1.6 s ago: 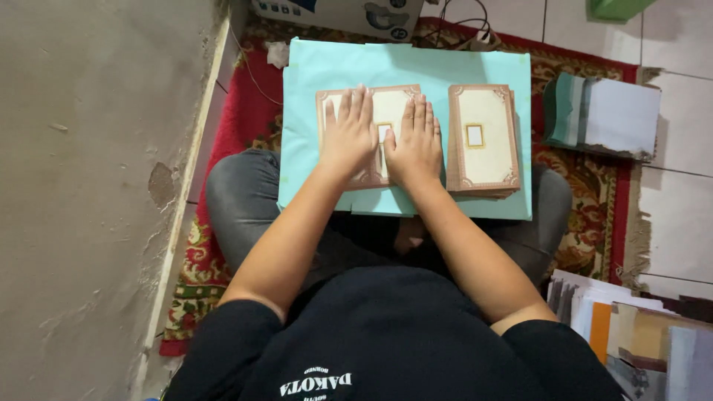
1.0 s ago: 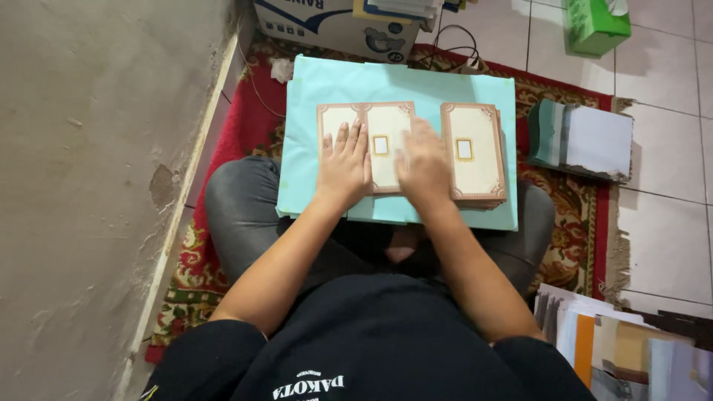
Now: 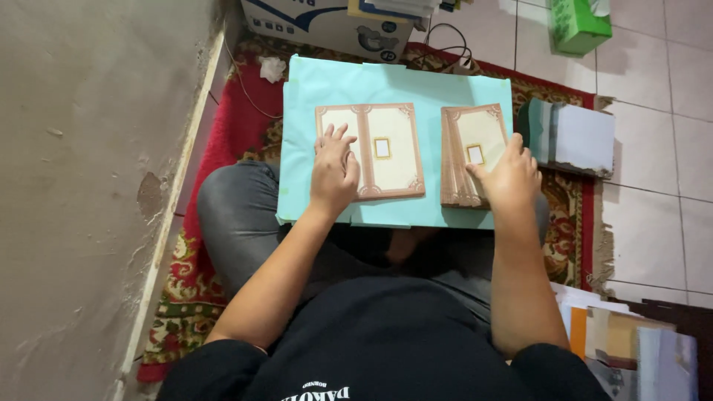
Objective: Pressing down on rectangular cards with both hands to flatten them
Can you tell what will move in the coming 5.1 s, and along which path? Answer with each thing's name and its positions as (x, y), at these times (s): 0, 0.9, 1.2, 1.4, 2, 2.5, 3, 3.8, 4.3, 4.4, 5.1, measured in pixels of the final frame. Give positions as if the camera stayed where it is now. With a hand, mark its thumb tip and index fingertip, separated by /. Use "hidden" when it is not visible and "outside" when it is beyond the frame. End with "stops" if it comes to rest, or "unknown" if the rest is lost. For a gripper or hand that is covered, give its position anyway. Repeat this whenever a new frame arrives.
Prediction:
cream card with brown ornate border: (483, 151) (374, 146) (373, 149) (373, 149) stops
left hand: (352, 157)/(356, 140) (285, 148)/(298, 125) (348, 159)/(335, 129) (350, 158)/(341, 136) (351, 162)/(338, 134) (361, 162)/(339, 134) (354, 165)/(343, 138) (353, 166)/(342, 138) (350, 165)/(340, 139) (357, 160)/(346, 134) (375, 189)/(373, 156)
right hand: (469, 168)/(512, 144) (400, 154)/(420, 120) (410, 157)/(428, 121) (410, 158)/(429, 130) (407, 159)/(427, 130) (405, 171)/(400, 132) (369, 174)/(356, 141) (361, 159)/(353, 126) (389, 148)/(402, 119) stops

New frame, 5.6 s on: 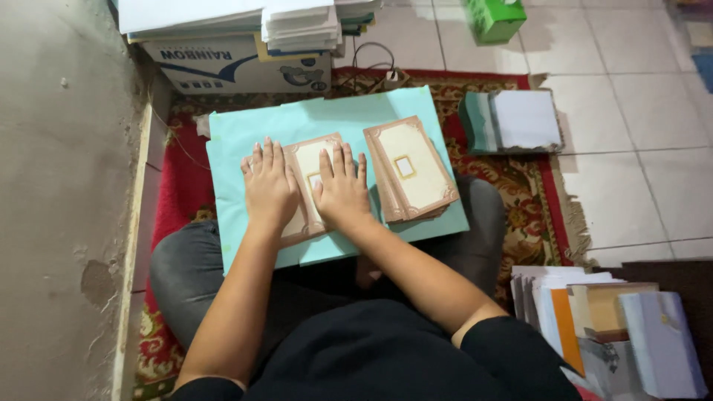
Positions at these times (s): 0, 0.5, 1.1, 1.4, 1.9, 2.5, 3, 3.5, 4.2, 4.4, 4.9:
left hand: (288, 168)/(277, 144) (288, 170)/(279, 144) (290, 174)/(280, 147) (289, 174)/(281, 146) (308, 192)/(300, 163) (289, 201)/(276, 177) (286, 203)/(272, 176) (307, 178)/(287, 153) (310, 212)/(301, 181) (307, 212)/(298, 183) (297, 211)/(288, 187)
right hand: (318, 184)/(323, 152) (298, 183)/(290, 156) (297, 168)/(291, 146) (321, 189)/(325, 158) (323, 193)/(328, 160) (321, 194)/(325, 163) (297, 171)/(287, 144) (330, 201)/(326, 170) (330, 211)/(322, 197) (399, 184)/(410, 167) (409, 189)/(448, 160)

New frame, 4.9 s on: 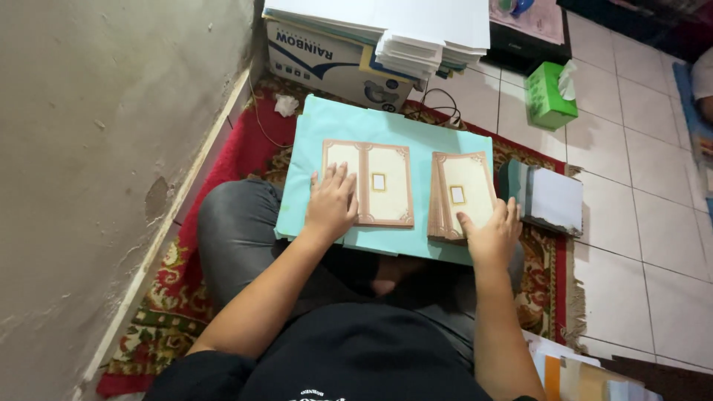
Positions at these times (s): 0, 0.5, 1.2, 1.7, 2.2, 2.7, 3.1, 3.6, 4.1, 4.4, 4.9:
cream card with brown ornate border: (468, 195) (438, 179) (374, 181) (369, 182) stops
left hand: (356, 198)/(356, 176) (341, 185)/(342, 175) (348, 189)/(346, 169) (351, 186)/(348, 169) (356, 190)/(339, 166) (352, 191)/(337, 162) (349, 189)/(336, 162) (375, 172)/(372, 148) (358, 188)/(350, 160) (348, 187)/(339, 159) (352, 187)/(339, 158)
right hand: (457, 214)/(497, 201) (447, 179)/(469, 170) (406, 199)/(421, 174) (405, 201)/(417, 176) (392, 210)/(413, 173) (365, 177)/(359, 149) (385, 181)/(395, 158) (387, 186)/(399, 162) (387, 186)/(399, 161) (384, 187)/(395, 164) (361, 175)/(362, 150)

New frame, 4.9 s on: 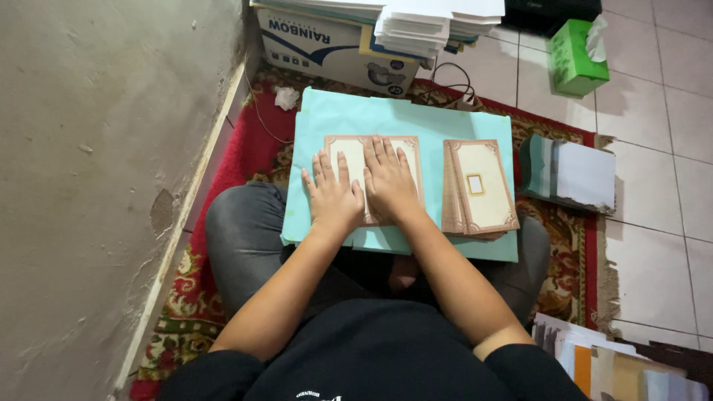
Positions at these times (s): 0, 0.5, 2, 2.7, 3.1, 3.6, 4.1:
left hand: (357, 185)/(341, 155) (357, 188)/(339, 156) (389, 173)/(389, 147) (383, 211)/(380, 178) (382, 172)/(372, 142) (357, 185)/(345, 156) (357, 185)/(340, 155)
right hand: (366, 171)/(365, 144) (360, 179)/(359, 150) (391, 180)/(400, 153) (388, 181)/(399, 152) (390, 182)/(400, 153) (368, 195)/(372, 163) (357, 157)/(367, 129)

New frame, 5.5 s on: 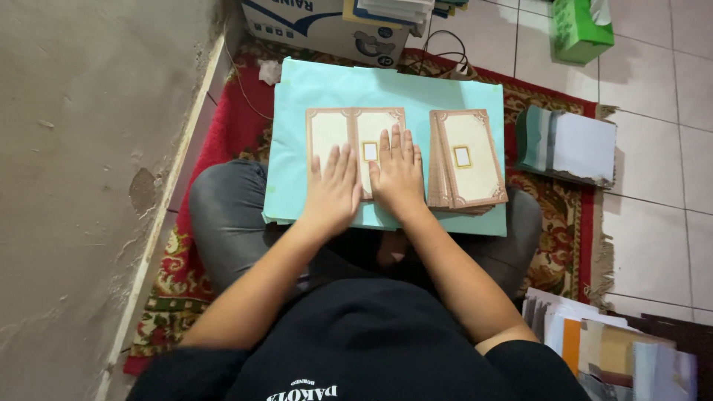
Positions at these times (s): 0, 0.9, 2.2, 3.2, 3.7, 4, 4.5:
cream card with brown ornate border: (471, 157) (471, 157) (444, 156) (360, 151) stops
left hand: (362, 186)/(355, 153) (350, 192)/(351, 160) (296, 172)/(307, 161) (343, 173)/(324, 142) stops
right hand: (371, 165)/(384, 134) (370, 167)/(384, 134) (440, 179)/(447, 171) (397, 169)/(413, 138) (355, 176)/(345, 150) (360, 173)/(348, 140) (369, 146)/(365, 117)

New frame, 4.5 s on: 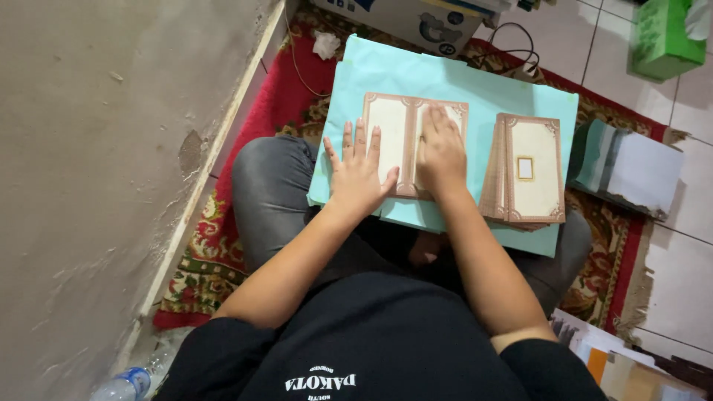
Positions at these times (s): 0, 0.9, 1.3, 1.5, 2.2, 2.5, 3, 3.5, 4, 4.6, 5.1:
cream card with brown ornate border: (534, 168) (534, 168) (534, 168) (534, 168) (534, 168) (534, 168) (536, 172) (404, 161) (416, 145) stops
left hand: (396, 171)/(377, 129) (412, 178)/(418, 145) (427, 126)/(426, 94) (416, 181)/(419, 148) (415, 179)/(418, 146) (411, 182)/(419, 151) (414, 184)/(411, 153) (350, 156)/(361, 130) (395, 160)/(381, 127) (403, 167)/(383, 131) (402, 172)/(383, 130)
right hand: (424, 141)/(425, 110) (431, 159)/(437, 124) (433, 159)/(438, 123) (431, 159)/(436, 123) (429, 161)/(436, 126) (447, 172)/(451, 150) (520, 190)/(564, 185) (440, 181)/(454, 176) (449, 162)/(476, 130) (450, 162)/(475, 131) (407, 170)/(398, 139)

